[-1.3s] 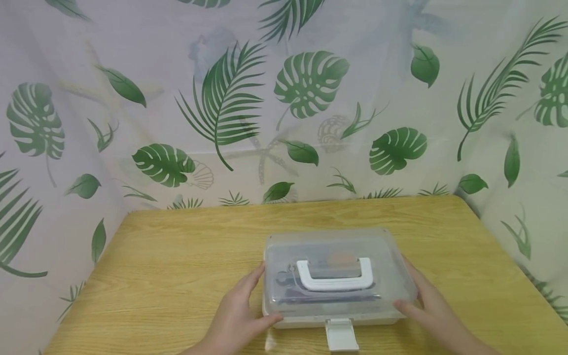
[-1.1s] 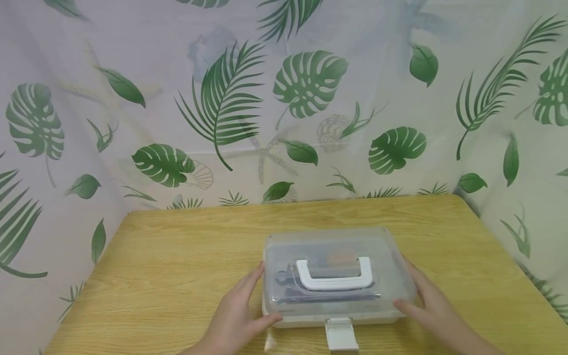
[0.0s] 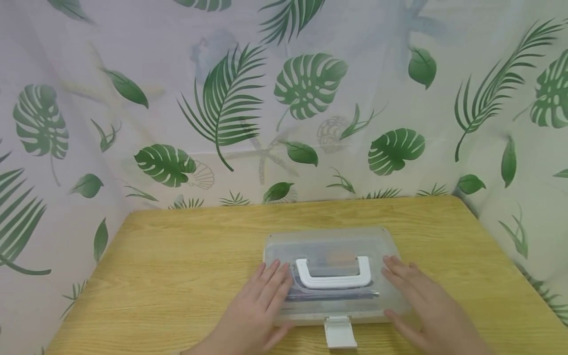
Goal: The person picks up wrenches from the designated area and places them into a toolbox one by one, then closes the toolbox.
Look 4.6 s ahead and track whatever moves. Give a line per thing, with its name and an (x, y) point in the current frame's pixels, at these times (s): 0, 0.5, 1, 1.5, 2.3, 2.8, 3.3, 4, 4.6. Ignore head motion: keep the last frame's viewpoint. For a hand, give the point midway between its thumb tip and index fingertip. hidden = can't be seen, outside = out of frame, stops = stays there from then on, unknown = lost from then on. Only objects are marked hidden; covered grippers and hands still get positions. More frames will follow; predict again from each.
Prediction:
white toolbox latch: (340, 333) (340, 333) (340, 333) (340, 333) (340, 328) (340, 321) (340, 320) (340, 318) hidden
left hand: (302, 290) (326, 296) (339, 305) (341, 309) (341, 302) (338, 296) stops
right hand: (384, 280) (369, 289) (357, 300) (355, 305) (352, 299) (351, 293) stops

